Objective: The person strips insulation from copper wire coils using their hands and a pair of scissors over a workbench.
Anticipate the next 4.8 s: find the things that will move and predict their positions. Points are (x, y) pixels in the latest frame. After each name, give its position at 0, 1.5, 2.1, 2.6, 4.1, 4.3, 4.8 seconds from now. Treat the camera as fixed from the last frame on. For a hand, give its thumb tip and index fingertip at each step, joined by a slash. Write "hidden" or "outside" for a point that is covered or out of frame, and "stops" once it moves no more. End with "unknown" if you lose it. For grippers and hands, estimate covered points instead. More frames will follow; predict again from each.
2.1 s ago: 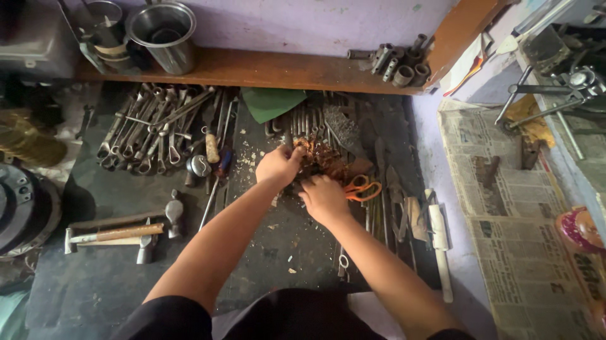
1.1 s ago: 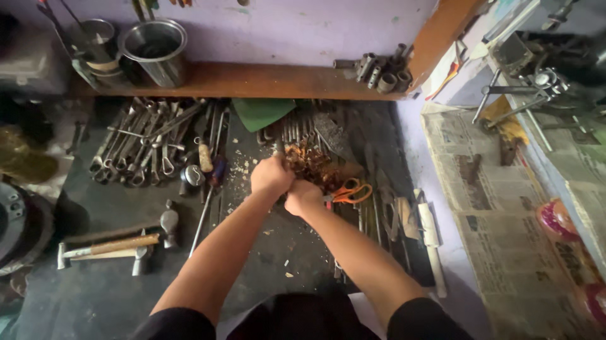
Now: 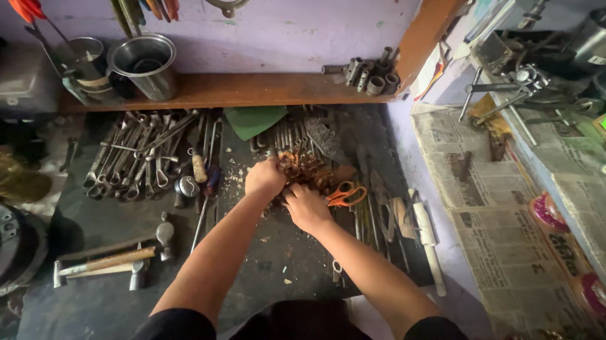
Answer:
perforated round metal motor core with shaft: (280, 194) (276, 194) (280, 196) (276, 196) (272, 195) (270, 194) (259, 195)
small piece of brown sandpaper: hidden (294, 201) (295, 204) (290, 192) (305, 190) (311, 190) (292, 201)
left hand: (278, 166)/(278, 165) (285, 172)/(284, 163) (284, 177)/(285, 166) (280, 172)/(280, 168) (274, 173)/(275, 167) (270, 168)/(269, 166) (269, 186)/(267, 164)
right hand: (285, 205)/(287, 195) (287, 191)/(285, 201) (284, 187)/(285, 199) (285, 191)/(295, 198) (302, 182)/(306, 192) (319, 176)/(315, 181) (301, 188)/(296, 189)

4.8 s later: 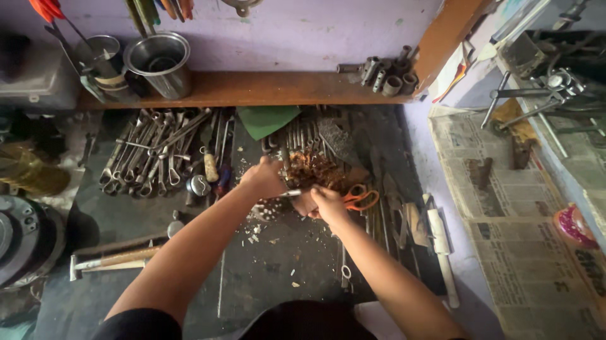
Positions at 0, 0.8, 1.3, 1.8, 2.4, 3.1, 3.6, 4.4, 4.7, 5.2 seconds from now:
perforated round metal motor core with shaft: (270, 196) (271, 206) (296, 205) (282, 189) (278, 188) (282, 193) stops
small piece of brown sandpaper: (304, 203) (323, 207) (325, 208) (324, 196) (291, 203) (285, 207) (284, 207) (288, 207) (281, 207) (288, 214)
left hand: (280, 188)/(280, 165) (281, 192)/(268, 187) (286, 217)/(281, 206) (268, 206)/(267, 200) (269, 176)/(269, 178) (277, 170)/(280, 166) (276, 164)/(274, 166) stops
right hand: (313, 190)/(308, 191) (330, 201)/(326, 199) (327, 205)/(323, 202) (329, 200)/(323, 192) (293, 212)/(286, 196) (287, 201)/(288, 205) (280, 212)/(282, 220) (290, 235)/(286, 207) (284, 230)/(280, 203) (293, 222)/(286, 214)

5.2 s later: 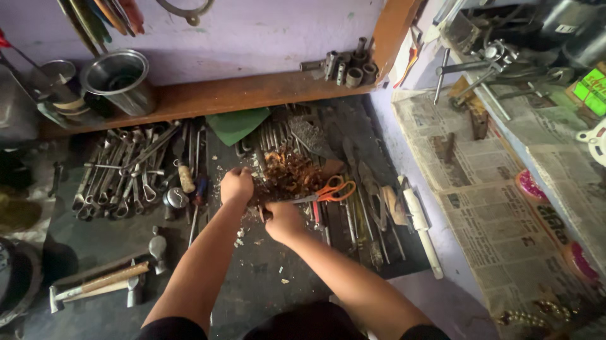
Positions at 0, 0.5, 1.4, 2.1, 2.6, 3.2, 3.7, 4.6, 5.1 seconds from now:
perforated round metal motor core with shaft: (256, 195) (250, 198) (245, 173) (250, 178) (239, 179) (244, 178) (247, 180) (242, 179) (240, 182)
small piece of brown sandpaper: (265, 212) (252, 209) hidden hidden (245, 179) (249, 170) (251, 175) (248, 170) (246, 168)
left hand: (247, 168)/(244, 169) (243, 163)/(246, 170) (239, 151)/(240, 148) (243, 159)/(243, 156) (229, 172)/(238, 170) (245, 202)/(238, 148) (246, 207)/(241, 154) (243, 206)/(238, 154) (243, 207)/(236, 152)
right hand: (271, 219)/(264, 213) (241, 220)/(242, 210) (240, 188)/(239, 164) (239, 224)/(239, 180) (239, 188)/(246, 167) (242, 171)/(244, 169) (245, 176)/(248, 165) (249, 173)/(248, 165) (245, 170)/(245, 164)

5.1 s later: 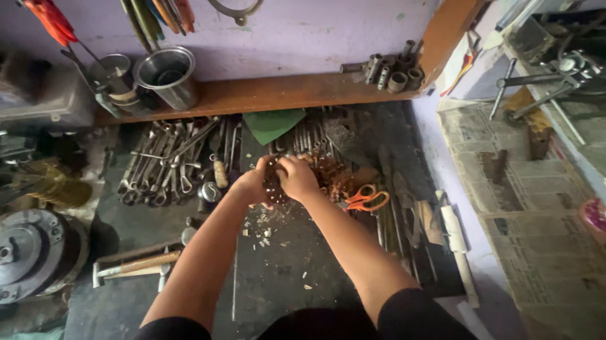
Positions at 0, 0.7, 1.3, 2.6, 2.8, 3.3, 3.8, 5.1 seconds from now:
small piece of brown sandpaper: (279, 169) (274, 181) (273, 175) (284, 163) (282, 163) (294, 156) (284, 162) (275, 167)
left hand: (273, 208)/(271, 153) (270, 207)/(270, 154) (274, 204)/(271, 154) (272, 207)/(274, 154) (273, 207)/(273, 153) (273, 206)/(272, 155) (274, 206)/(275, 155) (262, 184)/(262, 184)
right hand: (278, 171)/(279, 165) (273, 183)/(275, 180) (275, 171)/(279, 179) (284, 164)/(287, 164) (285, 165)/(285, 161) (290, 157)/(295, 155) (281, 162)/(283, 159) (272, 167)/(272, 162)

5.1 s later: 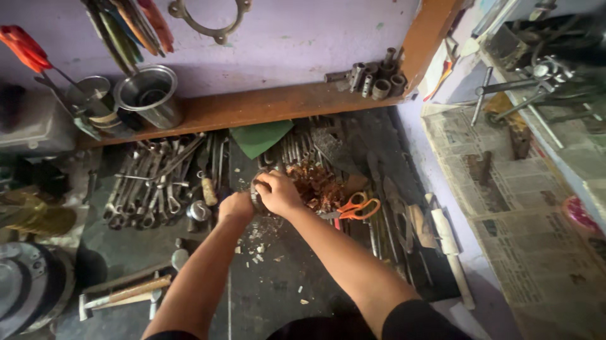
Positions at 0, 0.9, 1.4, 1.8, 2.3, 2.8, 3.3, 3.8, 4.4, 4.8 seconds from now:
right hand: (259, 186)/(259, 180) (269, 182)/(269, 178) (265, 181)/(267, 179) (257, 181)/(257, 181) (264, 183)/(264, 179) (264, 174)/(267, 171) (268, 181)/(269, 175) (268, 182)/(275, 179) (261, 193)/(265, 190) (267, 188)/(268, 183)

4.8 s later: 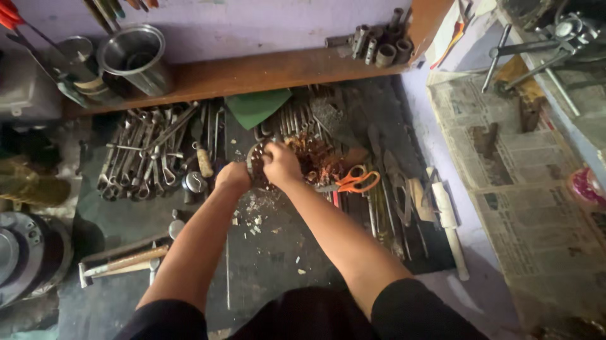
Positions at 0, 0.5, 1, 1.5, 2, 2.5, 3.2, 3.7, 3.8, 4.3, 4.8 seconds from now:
small piece of brown sandpaper: (267, 155) (250, 164) (270, 157) (259, 157) (263, 158) (262, 155) (258, 160) (258, 164) (266, 161) (259, 161) (265, 151)
left hand: (248, 174)/(248, 173) (246, 176)/(246, 177) (246, 173)/(247, 173) (245, 176)/(246, 175) (248, 175)/(248, 176) (248, 136)/(261, 139) (246, 143)/(261, 140) (247, 145)/(260, 143) (246, 146)/(257, 145) (247, 146)/(254, 152) (247, 149)/(255, 158)
right hand: (265, 156)/(266, 151) (246, 166)/(249, 162) (266, 154)/(270, 152) (254, 151)/(257, 149) (258, 155)/(263, 154) (258, 157)/(262, 150) (253, 161)/(255, 156) (252, 167)/(254, 162) (262, 161)/(264, 158) (256, 157)/(259, 155) (258, 145)/(262, 144)

